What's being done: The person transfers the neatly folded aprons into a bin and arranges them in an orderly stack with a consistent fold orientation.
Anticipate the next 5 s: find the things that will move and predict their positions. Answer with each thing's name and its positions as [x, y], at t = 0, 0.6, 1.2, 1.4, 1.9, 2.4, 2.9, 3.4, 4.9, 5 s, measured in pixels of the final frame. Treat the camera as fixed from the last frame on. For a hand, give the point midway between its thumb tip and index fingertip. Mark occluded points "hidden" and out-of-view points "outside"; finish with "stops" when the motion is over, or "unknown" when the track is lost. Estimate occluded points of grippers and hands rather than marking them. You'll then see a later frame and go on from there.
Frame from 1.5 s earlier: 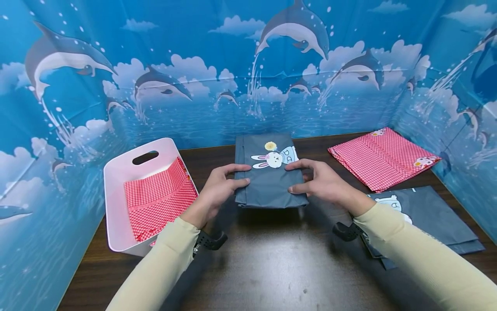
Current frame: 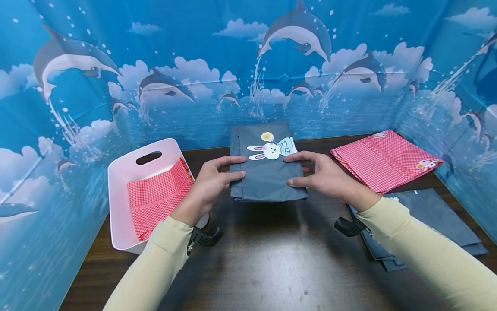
folded gray apron with rabbit print: [266, 162] [249, 162] [214, 162] [200, 163] [170, 171] [153, 175] [142, 178] [141, 176] [145, 182] [145, 182]
left hand: [238, 166] [222, 165] [189, 166] [174, 168] [144, 174] [127, 180] [116, 184] [113, 183] [118, 190] [118, 189]
right hand: [280, 171] [264, 167] [231, 166] [218, 167] [193, 175] [181, 178] [170, 179] stops

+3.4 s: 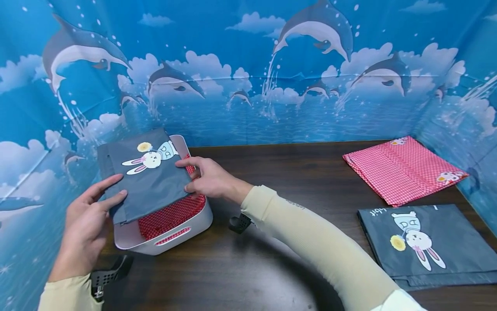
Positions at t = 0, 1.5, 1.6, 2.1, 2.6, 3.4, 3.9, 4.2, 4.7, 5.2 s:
folded gray apron with rabbit print: [148, 175] [151, 180] [151, 180] [152, 180] [151, 181] [152, 181] stops
left hand: [120, 180] [124, 187] stops

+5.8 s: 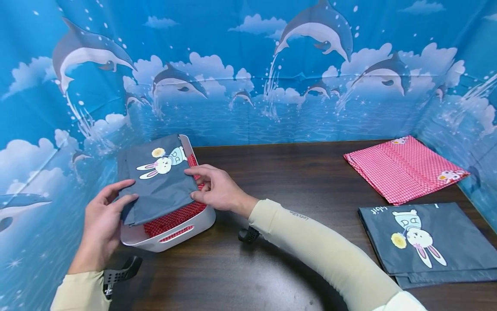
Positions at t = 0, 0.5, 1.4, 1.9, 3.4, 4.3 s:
folded gray apron with rabbit print: [158, 179] [158, 178] [175, 197] stops
folded gray apron with rabbit print: [433, 241] [433, 241] [433, 241] [433, 241] [420, 239] [374, 243]
left hand: [131, 185] [130, 183] [140, 186] [212, 196] [219, 204] [219, 204]
right hand: [181, 184] [181, 183] [200, 185] [269, 187] [396, 223] [350, 229]

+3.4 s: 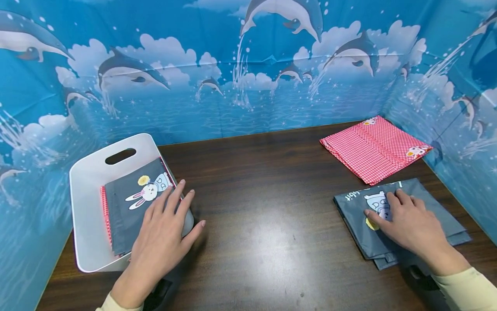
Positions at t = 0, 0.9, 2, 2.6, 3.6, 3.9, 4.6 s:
folded gray apron with rabbit print: [401, 219] [359, 230] [323, 219] [311, 205] [312, 208] [312, 210] [312, 214]
left hand: [194, 209] [194, 209] [193, 210] [192, 212] [272, 214] [274, 217] [282, 224]
right hand: [374, 205] [332, 216] [296, 216] [284, 208] [300, 206] stops

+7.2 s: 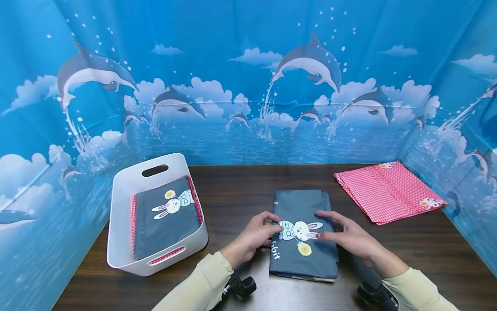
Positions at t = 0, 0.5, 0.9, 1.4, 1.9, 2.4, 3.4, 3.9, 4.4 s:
right hand: [311, 221] [309, 230] [310, 236] stops

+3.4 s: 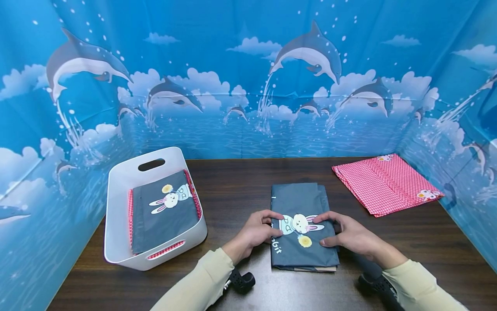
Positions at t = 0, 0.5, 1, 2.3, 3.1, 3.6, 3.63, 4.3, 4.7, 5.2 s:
folded gray apron with rabbit print: [303, 225] [303, 225] [303, 224] [298, 188] [289, 184] [266, 182] [264, 182] [215, 185] [193, 191] [166, 192]
left hand: [278, 227] [278, 227] [278, 225] [269, 187] [261, 183] [236, 181] [234, 182] [188, 185] [167, 191] [138, 192]
right hand: [311, 231] [311, 231] [311, 228] [308, 193] [300, 187] [278, 184] [276, 184] [232, 185] [213, 189] [190, 190]

